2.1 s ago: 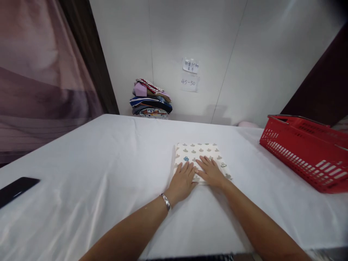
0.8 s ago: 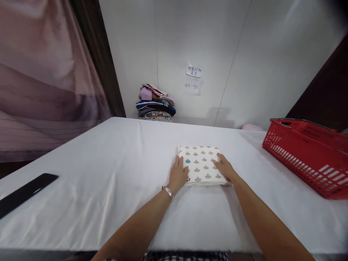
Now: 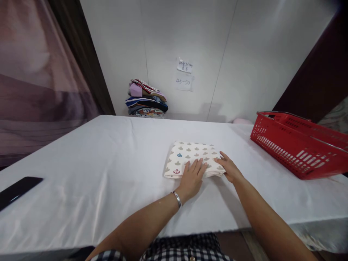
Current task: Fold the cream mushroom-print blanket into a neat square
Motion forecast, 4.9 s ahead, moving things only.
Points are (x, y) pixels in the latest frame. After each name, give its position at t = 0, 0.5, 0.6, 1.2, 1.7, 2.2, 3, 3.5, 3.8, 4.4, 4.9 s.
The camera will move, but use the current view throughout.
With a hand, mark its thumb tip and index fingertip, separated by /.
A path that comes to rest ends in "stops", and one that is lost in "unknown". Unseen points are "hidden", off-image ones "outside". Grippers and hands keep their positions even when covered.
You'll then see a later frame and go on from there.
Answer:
cream mushroom-print blanket: (193, 157) (193, 157) (192, 156) (210, 147) (200, 149) (186, 162) (204, 168) (202, 167) (195, 162) (191, 160) (191, 160)
left hand: (200, 179)/(206, 164) (199, 174)/(207, 160) (198, 173)/(207, 159) (199, 147)/(207, 128) (196, 135)/(197, 124) (175, 152)/(169, 149) (179, 161)/(170, 155) (181, 153)/(180, 150) (172, 169)/(168, 160) (183, 175)/(185, 170) (189, 174)/(190, 174)
right hand: (214, 157)/(219, 151) (216, 155)/(219, 149) (216, 155)/(219, 149) (235, 156)/(234, 148) (219, 158)/(213, 150) (206, 154)/(210, 150) (219, 156)/(222, 151) (218, 160)/(219, 154) (205, 144)/(204, 135) (213, 164)/(210, 161) (207, 172)/(203, 171)

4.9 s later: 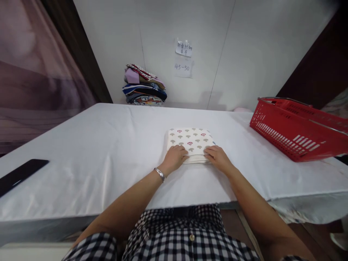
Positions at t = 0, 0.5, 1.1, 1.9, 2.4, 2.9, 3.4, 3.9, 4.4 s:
right hand: (205, 155)/(202, 154) (210, 153)/(206, 153) (208, 159)/(204, 155) (209, 157)/(205, 155) (211, 156)/(208, 157) (210, 158)/(208, 159) (206, 160)/(205, 157) stops

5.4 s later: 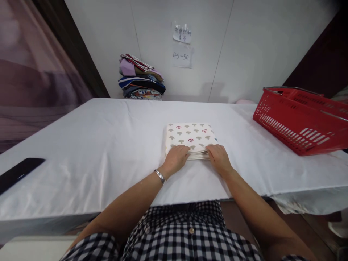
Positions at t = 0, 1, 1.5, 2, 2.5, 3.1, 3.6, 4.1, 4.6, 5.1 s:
right hand: (209, 151)/(205, 149) (207, 157)/(202, 153) (206, 156)/(202, 152) (203, 154)/(200, 147) (210, 154)/(204, 150) (207, 159)/(202, 155) stops

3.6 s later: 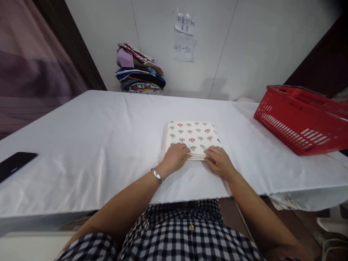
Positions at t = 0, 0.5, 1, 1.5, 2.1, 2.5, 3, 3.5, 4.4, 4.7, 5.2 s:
left hand: (190, 155)/(189, 154) (189, 156)/(189, 154) (188, 152)/(191, 148) (185, 155)/(188, 155) (191, 155)/(188, 156) (190, 153)/(188, 155) (187, 151)/(189, 152) (195, 154)/(193, 156) (197, 159)/(194, 157) (186, 147)/(185, 150) (174, 134)/(168, 126)
right hand: (207, 159)/(203, 152) (209, 157)/(204, 150) (208, 154)/(203, 148) (208, 157)/(204, 153) (206, 157)/(202, 153) (206, 156)/(203, 154) (207, 154)/(204, 153) (207, 154)/(204, 153) (207, 158)/(202, 155) (210, 155)/(206, 156) (207, 137)/(212, 130)

